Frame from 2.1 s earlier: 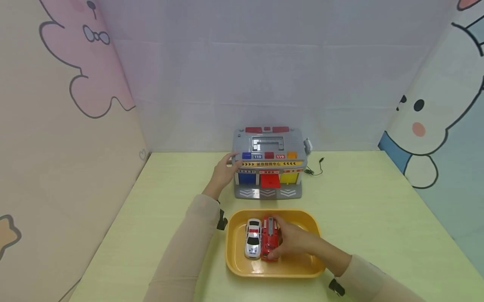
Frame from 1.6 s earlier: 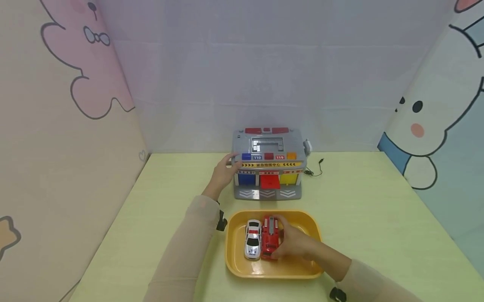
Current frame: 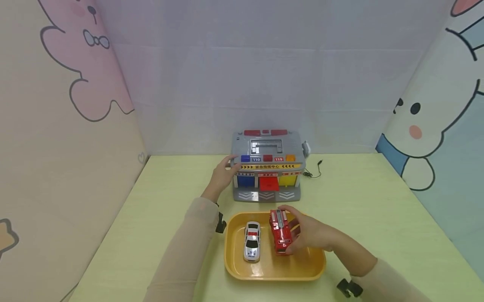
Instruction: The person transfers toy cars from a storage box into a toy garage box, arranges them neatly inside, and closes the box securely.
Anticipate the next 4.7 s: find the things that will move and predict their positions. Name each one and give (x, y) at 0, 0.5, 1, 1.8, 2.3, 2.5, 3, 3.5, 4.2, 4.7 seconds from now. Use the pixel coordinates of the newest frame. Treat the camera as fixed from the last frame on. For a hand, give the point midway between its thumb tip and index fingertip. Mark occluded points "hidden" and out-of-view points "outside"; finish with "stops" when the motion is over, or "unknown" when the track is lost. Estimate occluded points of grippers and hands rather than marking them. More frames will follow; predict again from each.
red toy fire truck: (281, 231) (289, 218) (297, 208) (306, 197) (305, 193) (303, 194) (295, 195) (287, 195) (279, 198) (272, 200)
right hand: (280, 228) (288, 215) (296, 204) (305, 193) (306, 189) (303, 189) (296, 189) (286, 191) (278, 193) (271, 194)

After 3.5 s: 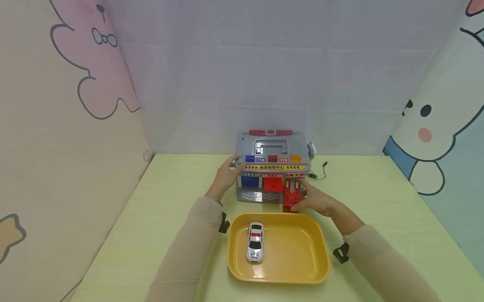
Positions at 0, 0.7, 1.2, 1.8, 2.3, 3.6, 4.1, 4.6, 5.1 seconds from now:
red toy fire truck: (291, 196) (283, 199) (276, 201) (274, 200) (273, 200) (273, 195) hidden hidden hidden
right hand: (291, 192) (282, 194) (275, 194) (272, 196) (272, 194) (276, 196) (276, 193) (277, 195) (282, 189)

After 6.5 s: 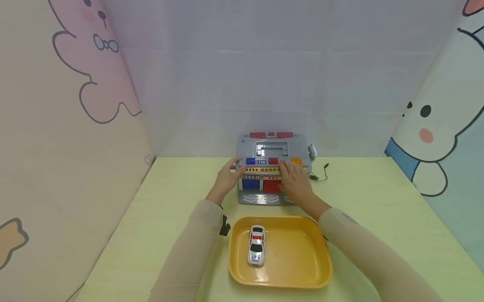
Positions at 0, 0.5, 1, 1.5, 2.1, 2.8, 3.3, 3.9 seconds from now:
right hand: (278, 175) (278, 174) (278, 174) (286, 174) (297, 165) (300, 161) stops

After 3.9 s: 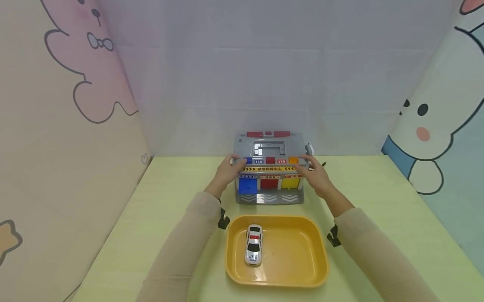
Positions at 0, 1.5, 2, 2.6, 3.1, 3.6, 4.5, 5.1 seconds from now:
left hand: (241, 159) (242, 189) (249, 218) (256, 235) (256, 237) (257, 243) (260, 239) (262, 238)

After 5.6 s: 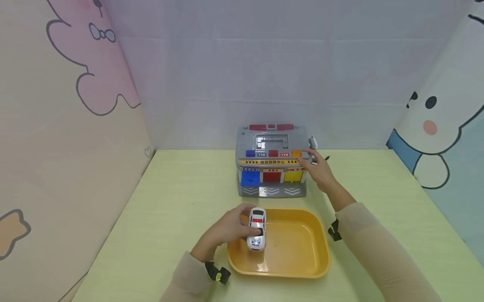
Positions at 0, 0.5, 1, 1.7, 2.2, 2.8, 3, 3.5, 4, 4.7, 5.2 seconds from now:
white toy police car: (257, 228) (250, 214) (245, 202) (248, 198) (250, 197) (250, 194) (250, 193) (251, 191) hidden hidden hidden
left hand: (258, 220) (249, 204) (245, 194) (246, 187) (245, 186) (244, 185) (245, 185) (243, 187) (242, 182) (239, 179) (235, 162)

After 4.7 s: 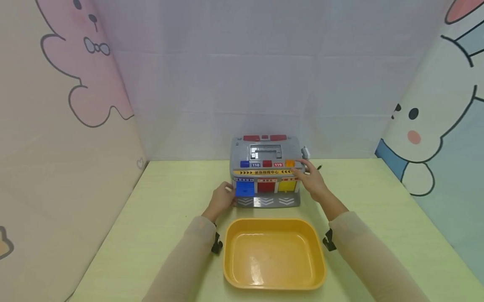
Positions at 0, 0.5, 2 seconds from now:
left hand: (233, 188) (229, 171) (239, 173)

